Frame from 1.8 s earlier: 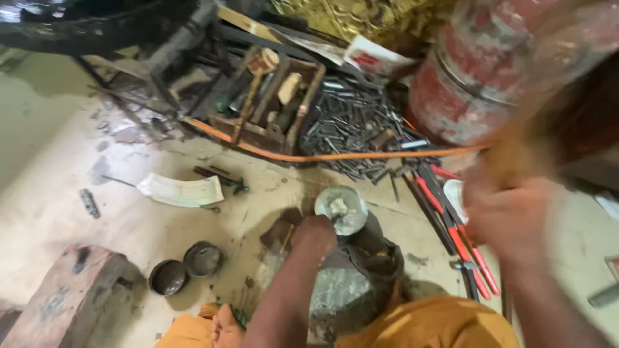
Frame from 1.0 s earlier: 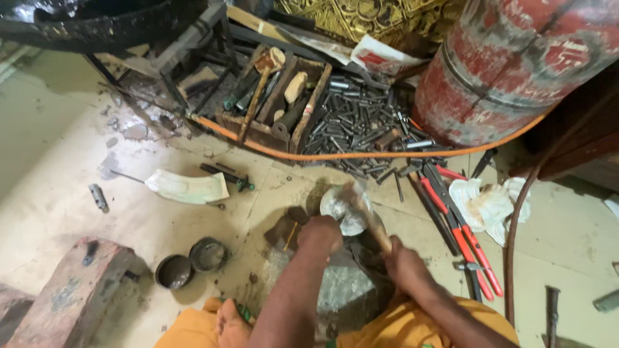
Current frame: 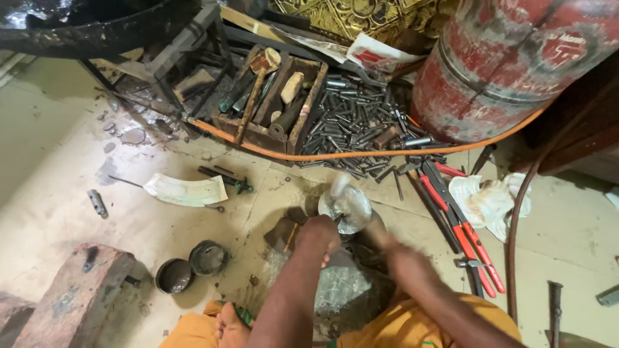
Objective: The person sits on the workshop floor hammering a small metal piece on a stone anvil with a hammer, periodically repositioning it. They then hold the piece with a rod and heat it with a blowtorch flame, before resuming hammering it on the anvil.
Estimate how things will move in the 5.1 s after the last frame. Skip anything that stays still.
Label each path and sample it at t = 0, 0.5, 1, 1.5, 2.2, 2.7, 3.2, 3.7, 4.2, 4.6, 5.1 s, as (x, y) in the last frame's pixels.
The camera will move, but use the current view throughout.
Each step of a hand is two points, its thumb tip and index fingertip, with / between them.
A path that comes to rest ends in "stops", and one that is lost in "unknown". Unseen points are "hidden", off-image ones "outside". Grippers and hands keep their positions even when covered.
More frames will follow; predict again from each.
wooden-handled hammer: (372, 226) (401, 192) (407, 197) (500, 147) (382, 194) (378, 197) (364, 208) (358, 221) (354, 231) (458, 174) (468, 238)
blue-handled pliers: (338, 220) (341, 220) (341, 220) (338, 219) (333, 216) (327, 216) (317, 214) (314, 219) (311, 223) (307, 223) (289, 239)
small silvery metal piece: (341, 208) (346, 208) (344, 208) (343, 206) (338, 204) (331, 206) (321, 205) (315, 210) (312, 213) (311, 212) (300, 209)
left hand: (325, 242)/(327, 248) (328, 240)/(328, 243) (330, 244)/(331, 245) (328, 242)/(330, 246) (323, 236)/(323, 237) (321, 238)/(320, 230) (312, 235)/(311, 227) (308, 235)/(305, 231) (306, 239)/(302, 240) (302, 239)/(296, 244) (292, 257)/(289, 267)
right hand: (390, 233)/(396, 225) (407, 225)/(408, 225) (417, 228)/(419, 214) (432, 200)/(442, 189) (395, 240)/(400, 228) (396, 241)/(407, 230) (380, 249)/(389, 238) (366, 254)/(378, 244) (367, 254)/(380, 248) (401, 209)/(418, 204) (445, 221)/(444, 210)

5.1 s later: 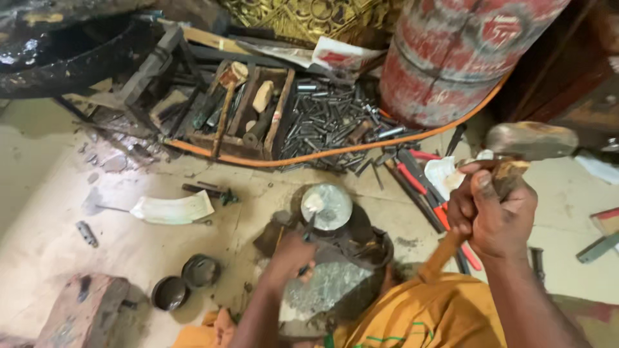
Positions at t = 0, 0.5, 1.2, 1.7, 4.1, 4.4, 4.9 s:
wooden-handled hammer: (498, 184) (362, 140) (470, 137) (396, 142) (363, 182) (445, 78) (503, 80)
blue-handled pliers: (308, 235) (277, 260) (322, 220) (317, 212) (324, 213) stops
small silvery metal piece: (314, 203) (277, 228) (323, 206) (318, 201) (326, 196) stops
left hand: (314, 252)/(312, 263) (282, 274)/(280, 273) (314, 240)/(314, 237) (317, 236)/(318, 247) (323, 230)/(323, 236) stops
right hand: (472, 171)/(467, 164) (316, 143)/(328, 148) (437, 190)/(433, 175) (395, 188)/(394, 171) (377, 207)/(377, 188) (414, 150)/(422, 138) (442, 126)/(450, 117)

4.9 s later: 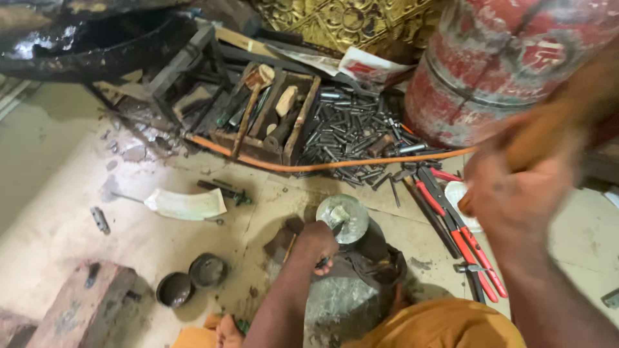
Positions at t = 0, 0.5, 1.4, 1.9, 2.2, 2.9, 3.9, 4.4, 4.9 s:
wooden-handled hammer: (546, 130) (528, 127) (385, 205) (401, 180) (396, 196) (386, 218) (385, 232) (377, 230) (399, 213)
left hand: (333, 252)/(334, 261) (337, 256)/(337, 259) (346, 260)/(342, 261) (343, 261)/(340, 264) (343, 261)/(339, 263) (344, 265)/(339, 261) (342, 262)/(339, 263) (341, 259)/(340, 262) (342, 256)/(339, 258)
right hand: (473, 168)/(483, 160) (467, 178)/(477, 165) (393, 230)/(398, 221) (412, 230)/(423, 221) (406, 241)/(404, 226) (399, 251)/(405, 234) (416, 253)/(416, 236) (404, 248)/(404, 225) (424, 228)/(427, 219)

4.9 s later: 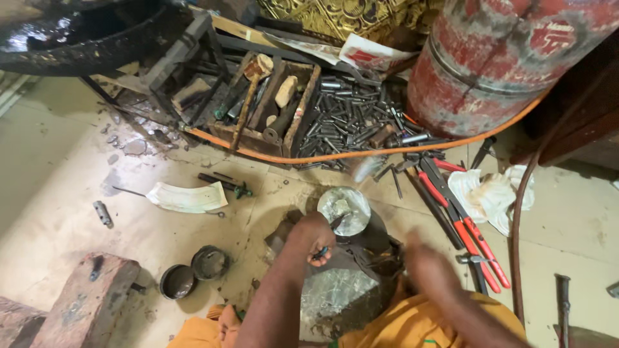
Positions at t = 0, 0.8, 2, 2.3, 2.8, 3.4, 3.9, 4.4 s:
wooden-handled hammer: (392, 208) (429, 171) (394, 255) (425, 244) (420, 250) (377, 252) (378, 262) (382, 265)
blue-handled pliers: (335, 224) (334, 225) (317, 220) (323, 219) (312, 210) (319, 275) (333, 265) (339, 258)
small silvery metal piece: (341, 208) (340, 210) (342, 211) (351, 217) (349, 219) hidden hidden hidden
left hand: (336, 250)/(333, 252) (339, 261)/(336, 261) (313, 233)/(305, 228) (311, 228)/(308, 216) (307, 219)/(303, 204) (327, 282)/(315, 285) (339, 275)/(331, 276) (346, 265)/(336, 266)
right hand: (416, 223)/(420, 214) (436, 216)/(448, 200) (404, 306)/(403, 298) (420, 294)/(422, 288) (417, 293)/(417, 287) (381, 298)/(380, 288) (391, 315)/(390, 304) (395, 318)/(393, 307)

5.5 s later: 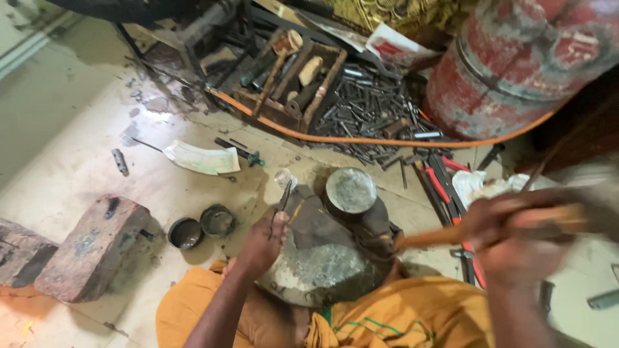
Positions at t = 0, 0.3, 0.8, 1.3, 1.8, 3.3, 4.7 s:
wooden-handled hammer: (527, 222) outside (396, 173) (372, 194) (373, 192) (389, 179) (372, 192)
blue-handled pliers: (281, 206) (283, 190) (332, 202) (341, 192) (345, 188) stops
small silvery metal piece: (285, 179) (288, 168) (346, 184) (347, 184) (349, 181) (347, 176) (346, 174)
left hand: (284, 214)/(289, 221) (283, 204)/(282, 207) (319, 214)/(320, 215) (335, 196)/(337, 197) (338, 194)/(338, 196) (333, 194)/(335, 195) (334, 190)/(336, 194)
right hand: (527, 209)/(513, 210) (508, 23)/(494, 42) (380, 196)/(383, 192) (371, 208)/(372, 205) (379, 205)/(387, 194) (383, 205)/(386, 201) (385, 188)/(389, 186)

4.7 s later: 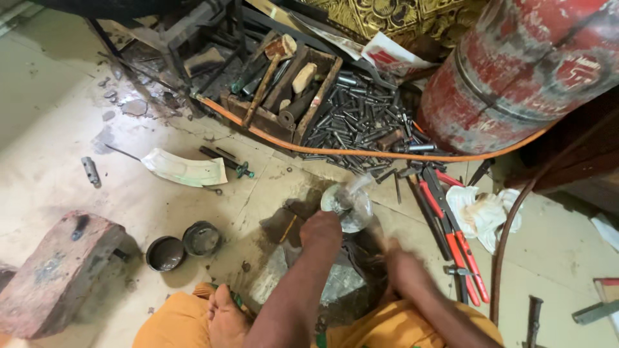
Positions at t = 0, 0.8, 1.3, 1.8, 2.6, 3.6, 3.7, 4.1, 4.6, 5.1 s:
wooden-handled hammer: (375, 230) (603, 151) (613, 153) (598, 156) (417, 194) (564, 164) (421, 185) (588, 182) (557, 165) (582, 162)
right hand: (390, 226)/(394, 224) (511, 187)/(521, 180) (511, 178)/(520, 172) (508, 188)/(520, 181) (410, 247)/(418, 237) (469, 187)/(480, 171) (413, 210)/(420, 197) (487, 184)/(497, 172) (458, 199)/(471, 189) (481, 191)/(489, 180)

